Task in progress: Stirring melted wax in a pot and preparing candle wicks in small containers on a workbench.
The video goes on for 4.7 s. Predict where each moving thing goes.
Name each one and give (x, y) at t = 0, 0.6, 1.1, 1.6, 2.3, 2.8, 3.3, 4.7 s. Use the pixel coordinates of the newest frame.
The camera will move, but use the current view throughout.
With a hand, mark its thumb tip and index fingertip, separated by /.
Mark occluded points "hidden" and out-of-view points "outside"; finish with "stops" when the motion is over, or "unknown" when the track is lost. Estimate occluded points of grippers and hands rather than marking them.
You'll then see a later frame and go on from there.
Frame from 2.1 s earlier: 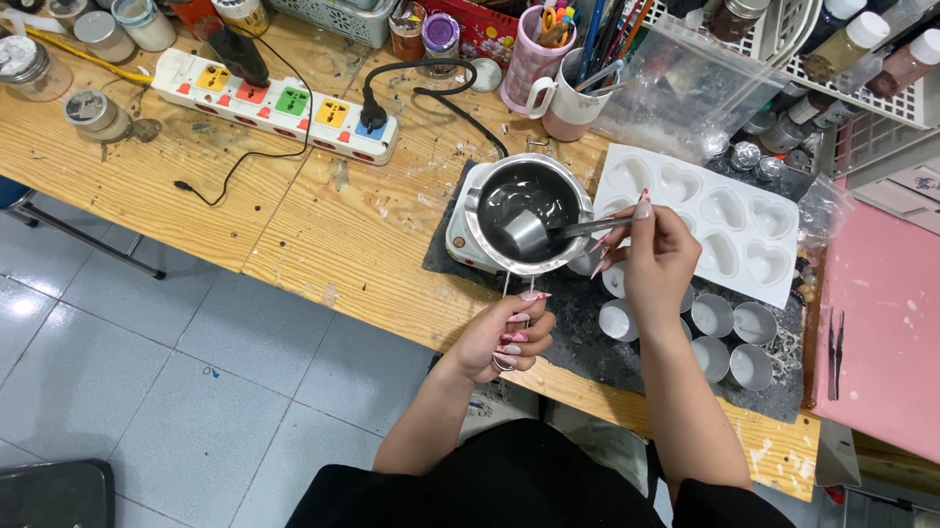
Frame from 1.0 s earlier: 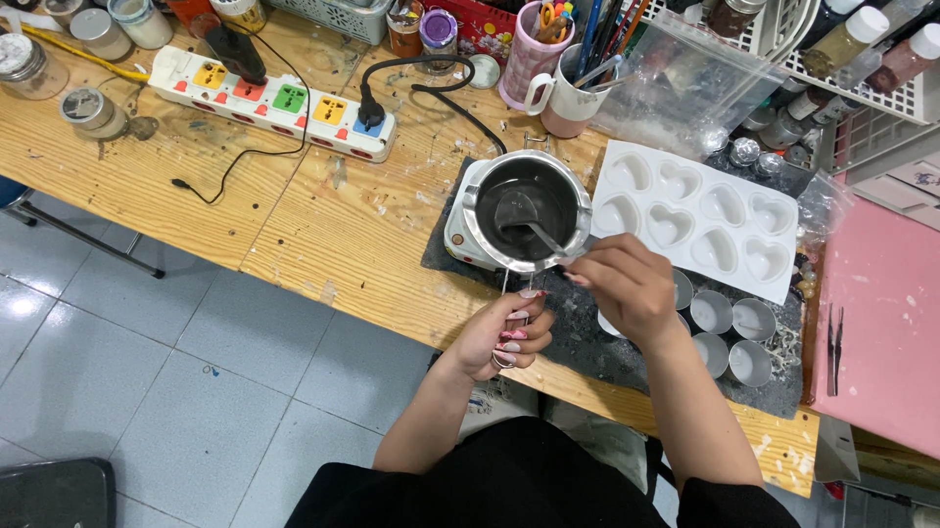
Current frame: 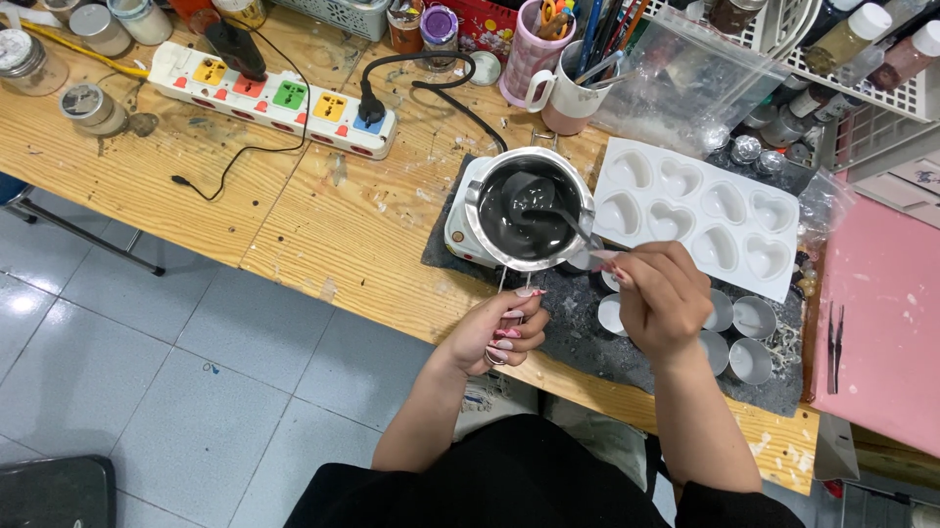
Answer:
metal spoon: (580, 235) (565, 254) (586, 240) (585, 227) (573, 241) (578, 255) (573, 259) (661, 253)
small aluminium tealight cup: (526, 195) (540, 198) (536, 209) (525, 220) (525, 204) (542, 217) (527, 231) (536, 198)
right hand: (613, 258)/(614, 258) (605, 266)/(590, 263) (656, 258)/(637, 251) (611, 237)/(609, 237) (648, 223)/(621, 233) (655, 270)/(634, 267) (642, 284)/(627, 285) (755, 257)/(719, 260)

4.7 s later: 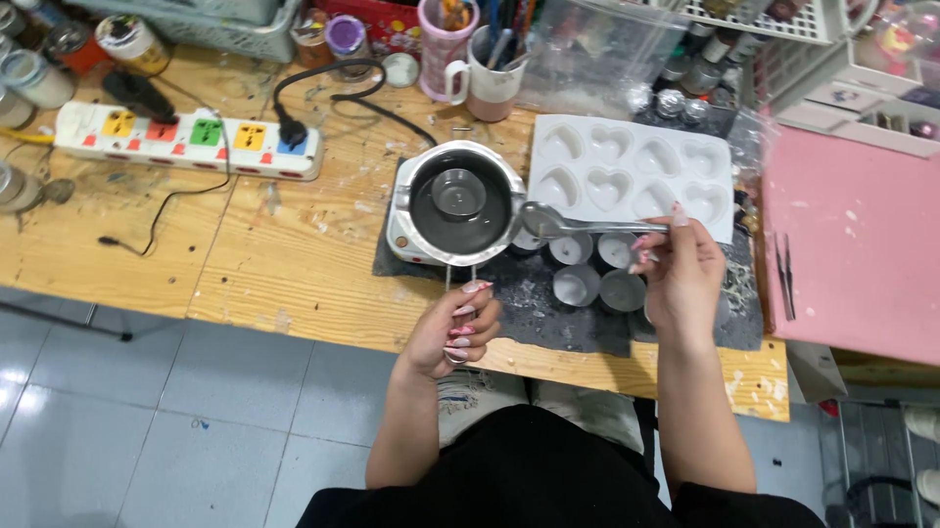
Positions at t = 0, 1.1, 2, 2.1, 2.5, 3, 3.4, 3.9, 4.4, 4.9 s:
metal spoon: (599, 226) (711, 217) (522, 213) (521, 212) (527, 196) (503, 207) (494, 207) (515, 215) (521, 201) (521, 199)
small aluminium tealight cup: (458, 194) (458, 194) (460, 227) (455, 230) (450, 218) (445, 215) (466, 213) (462, 229) (463, 210) (446, 211)
right hand: (684, 213)/(653, 222) (796, 254)/(774, 246) (576, 186)/(561, 194) (582, 184)/(565, 192) (603, 186)/(584, 189) (561, 209)/(556, 212) (526, 229)/(528, 223) (571, 178)/(554, 193) (599, 166)/(575, 180) (563, 204)/(554, 204)

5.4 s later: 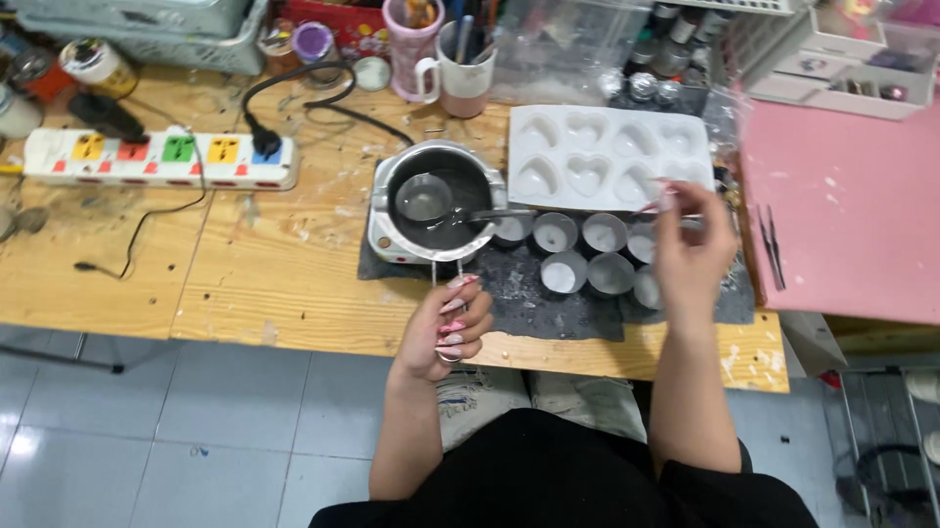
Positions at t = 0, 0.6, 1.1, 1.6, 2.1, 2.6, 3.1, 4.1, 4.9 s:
metal spoon: (521, 213) (491, 212) stops
metal tweezers: (771, 248) (766, 248) (750, 195) (476, 169) (464, 144) (449, 158) (464, 189) (493, 245) (499, 242)
small aluminium tealight cup: (423, 198) (423, 198) (423, 198) (423, 198) (423, 198) (421, 200) (437, 179) (455, 216) (458, 215)
right hand: (664, 196)/(670, 184) (765, 260)/(788, 268) (747, 220)/(761, 213) (510, 179)/(481, 150) (462, 135)/(470, 134) (445, 168)/(433, 133) (491, 216)/(454, 205) (518, 267)/(503, 280) (519, 254)/(514, 273)

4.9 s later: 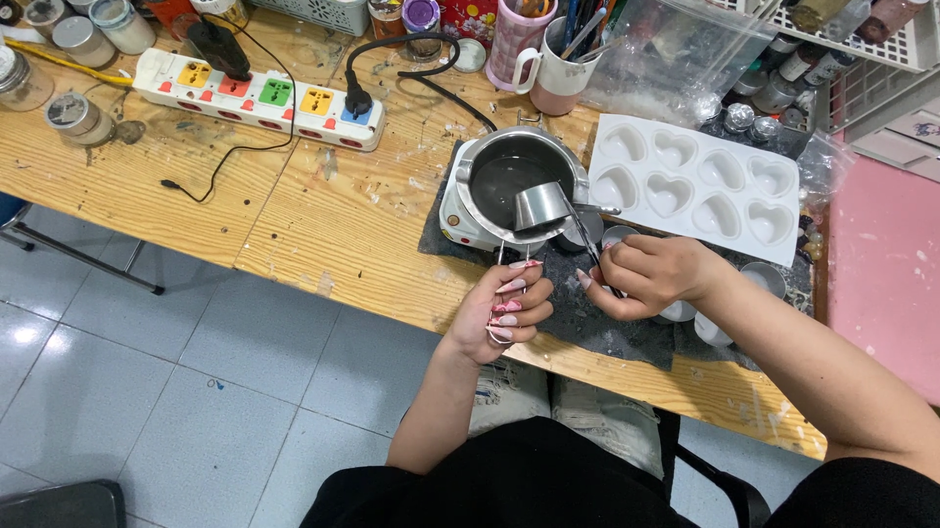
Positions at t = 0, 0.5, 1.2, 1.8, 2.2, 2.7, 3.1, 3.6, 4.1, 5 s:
metal tweezers: (585, 239) (586, 239) (588, 238) (603, 232) (658, 179) (732, 169) (649, 260) (622, 243) (624, 231) (704, 138)
small aluminium tealight cup: (540, 205) (542, 207) (543, 206) (556, 192) (581, 167) (650, 163) (583, 269) stops
small aluminium tealight cup: (583, 227) (583, 227) (583, 227) (583, 227) (583, 227) (583, 227) (583, 227) (583, 227) (583, 227) (611, 146)
right hand: (595, 256)/(589, 274) (596, 256)/(588, 275) (596, 256)/(590, 275) (599, 255)/(601, 266) (646, 185)/(650, 175) (728, 161)/(739, 147) (637, 264)/(634, 251) (614, 253)/(621, 226) (626, 227)/(636, 202) (710, 111)/(738, 101)

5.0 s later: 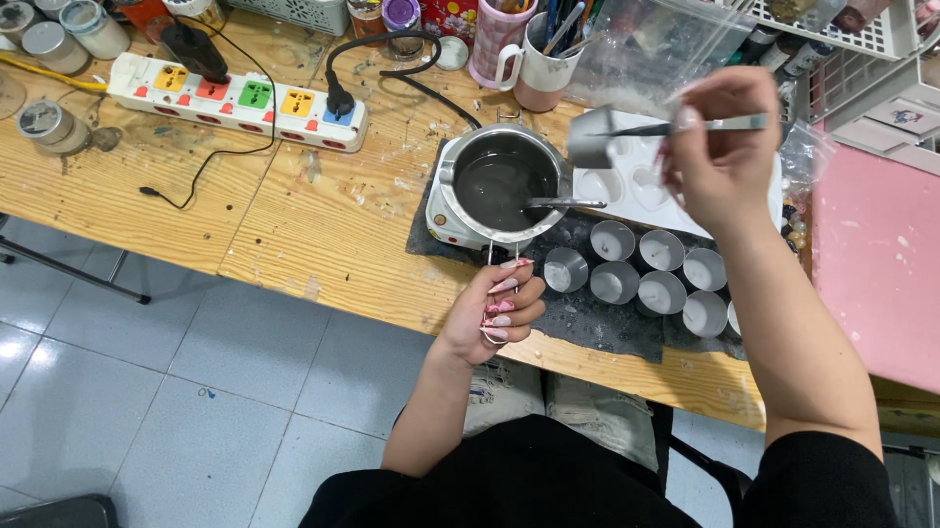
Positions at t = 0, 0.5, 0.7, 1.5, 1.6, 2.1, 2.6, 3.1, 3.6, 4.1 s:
metal spoon: (561, 202) (561, 202) (561, 202) (561, 202) (561, 202) (561, 202) (561, 202) (569, 181) (568, 181) (576, 163)
metal tweezers: (683, 128) (530, 172) (585, 153) (724, 222) (701, 217) (668, 220) (672, 227) hidden hidden hidden
small aluminium tealight cup: (592, 138) (496, 177) (493, 175) (493, 175) (493, 175) (493, 175) (493, 175) (493, 175) (494, 191) (493, 182)
right hand: (688, 101)/(715, 90) (520, 185)/(504, 155) (576, 165)/(573, 129) (734, 228)/(739, 212) (713, 225)/(715, 210) (689, 225)/(681, 209) (632, 223)/(632, 174) (603, 179)/(592, 173) (610, 169)/(593, 170) (637, 162)/(620, 160)

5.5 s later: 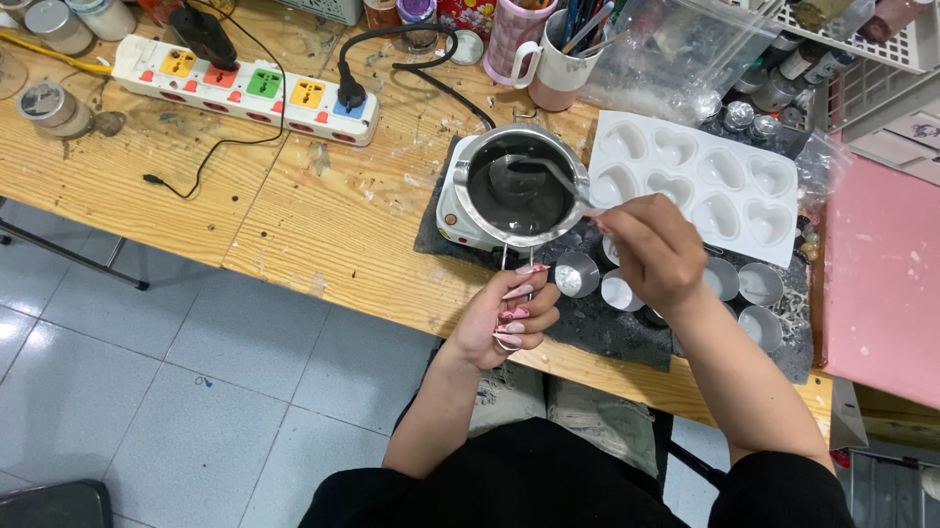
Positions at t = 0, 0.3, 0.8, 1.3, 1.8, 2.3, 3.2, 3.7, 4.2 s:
metal spoon: (566, 182) (565, 199) (538, 198) (554, 182) (535, 207) (545, 169) (531, 191) (550, 172) (543, 196)
small aluminium tealight cup: (513, 179) (515, 182) (501, 183) (524, 188) (503, 197) (514, 166) (496, 176) (519, 167) (510, 191)
left hand: (528, 266)/(518, 294) (530, 266)/(519, 294) (528, 266)/(518, 294) (527, 266)/(517, 294) (527, 264)/(519, 296) (517, 246)/(510, 273) (516, 254)/(521, 277) stops
right hand: (606, 222)/(602, 214) (618, 214)/(614, 210) (568, 219)/(553, 196) (586, 220)/(574, 210) (566, 225)/(557, 217) (574, 195)/(564, 183) (558, 208)/(552, 195) (572, 208)/(563, 192) (569, 218)/(562, 206)

